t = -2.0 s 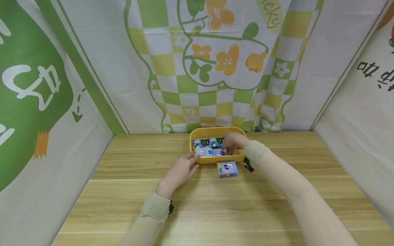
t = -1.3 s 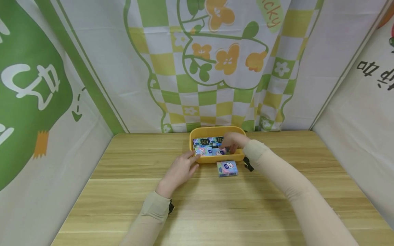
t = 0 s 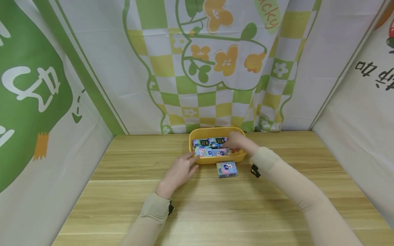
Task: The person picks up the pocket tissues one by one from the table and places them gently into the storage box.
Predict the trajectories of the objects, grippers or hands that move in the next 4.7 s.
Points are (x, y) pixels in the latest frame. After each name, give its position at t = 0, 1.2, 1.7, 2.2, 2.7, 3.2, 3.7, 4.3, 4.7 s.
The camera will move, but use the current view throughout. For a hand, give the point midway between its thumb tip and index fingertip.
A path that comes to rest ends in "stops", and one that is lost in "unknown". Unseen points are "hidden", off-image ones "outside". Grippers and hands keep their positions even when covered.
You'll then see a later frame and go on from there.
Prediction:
right hand: (220, 148) (223, 152) (226, 155) (228, 160) (230, 165) (228, 169) (228, 169) stops

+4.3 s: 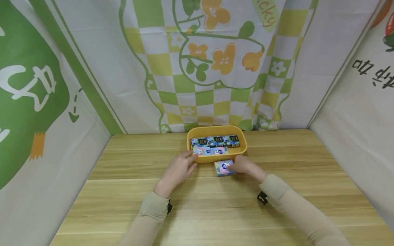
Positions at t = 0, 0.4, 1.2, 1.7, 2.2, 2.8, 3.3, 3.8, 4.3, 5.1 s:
light blue pocket tissue pack: (225, 168) (225, 168) (225, 169) (224, 169) (224, 169) (225, 167) (227, 160) (230, 157) (232, 153) (234, 144)
right hand: (225, 169) (225, 170) (225, 171) (225, 172) (223, 169) (224, 166) (226, 160) (228, 155) (230, 151) (232, 143)

